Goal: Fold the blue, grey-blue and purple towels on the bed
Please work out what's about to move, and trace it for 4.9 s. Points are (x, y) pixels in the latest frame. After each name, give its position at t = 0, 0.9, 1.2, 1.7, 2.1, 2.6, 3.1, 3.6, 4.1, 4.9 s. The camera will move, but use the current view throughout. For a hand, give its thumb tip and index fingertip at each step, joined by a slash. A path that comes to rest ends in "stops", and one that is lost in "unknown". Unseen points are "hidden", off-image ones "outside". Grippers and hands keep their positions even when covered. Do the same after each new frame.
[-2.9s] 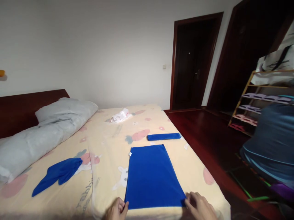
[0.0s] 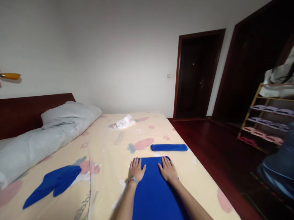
left hand: (146, 164)/(142, 157) outside/(139, 217) outside/(133, 218) (130, 204)/(130, 207) (130, 204)/(131, 204) (130, 215)/(131, 212) (129, 212)/(130, 209) outside/(153, 210) outside/(138, 211) outside/(136, 209)
right hand: (159, 163)/(163, 157) outside/(184, 216) outside/(188, 216) (191, 206)/(189, 210) (189, 207)/(187, 208) (189, 219)/(189, 218) (189, 215)/(190, 215) outside/(156, 217) outside/(190, 213) outside/(181, 212)

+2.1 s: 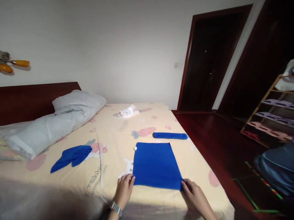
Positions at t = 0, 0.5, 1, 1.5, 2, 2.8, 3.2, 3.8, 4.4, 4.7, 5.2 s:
blue towel: (156, 165) (156, 169) (156, 169) (156, 166) (156, 167) (156, 169) (156, 168) (156, 172) (156, 166) (155, 166) (156, 164)
left hand: (134, 176)/(134, 176) (133, 183)/(134, 182) (133, 181)/(133, 180) (150, 195)/(152, 180) (138, 195)/(140, 181) (138, 195)/(138, 179) (133, 189)/(138, 180) (132, 193)/(136, 189) (136, 178)/(135, 172) (133, 177)/(134, 173) (154, 192)/(156, 177)
right hand: (183, 180)/(181, 182) (181, 188)/(181, 189) (181, 187)/(183, 187) (156, 202)/(154, 184) (183, 201)/(182, 184) (178, 201)/(175, 183) (183, 197)/(177, 186) (188, 200)/(182, 191) (181, 179)/(181, 179) (180, 181)/(179, 174) (161, 191)/(159, 177)

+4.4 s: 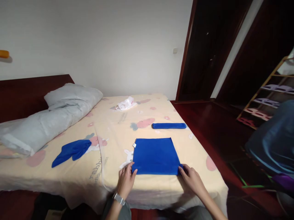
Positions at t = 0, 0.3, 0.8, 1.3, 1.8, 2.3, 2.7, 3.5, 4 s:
blue towel: (155, 156) (155, 156) (155, 154) (155, 156) (155, 156) (155, 151) (155, 152) (154, 150) (155, 149)
left hand: (136, 169)/(135, 163) (134, 167)/(134, 164) (154, 180)/(155, 166) (140, 176)/(141, 163) (134, 169)/(136, 164) (135, 156)/(134, 154) (137, 158)/(138, 153) (143, 164)/(143, 152) (152, 156)/(151, 149)
right hand: (180, 167)/(179, 166) (179, 168)/(178, 162) (161, 178)/(158, 166) (176, 176)/(172, 164) (180, 170)/(175, 163) (177, 156)/(176, 153) (173, 158)/(173, 152) (167, 163)/(166, 152) (157, 159)/(154, 151)

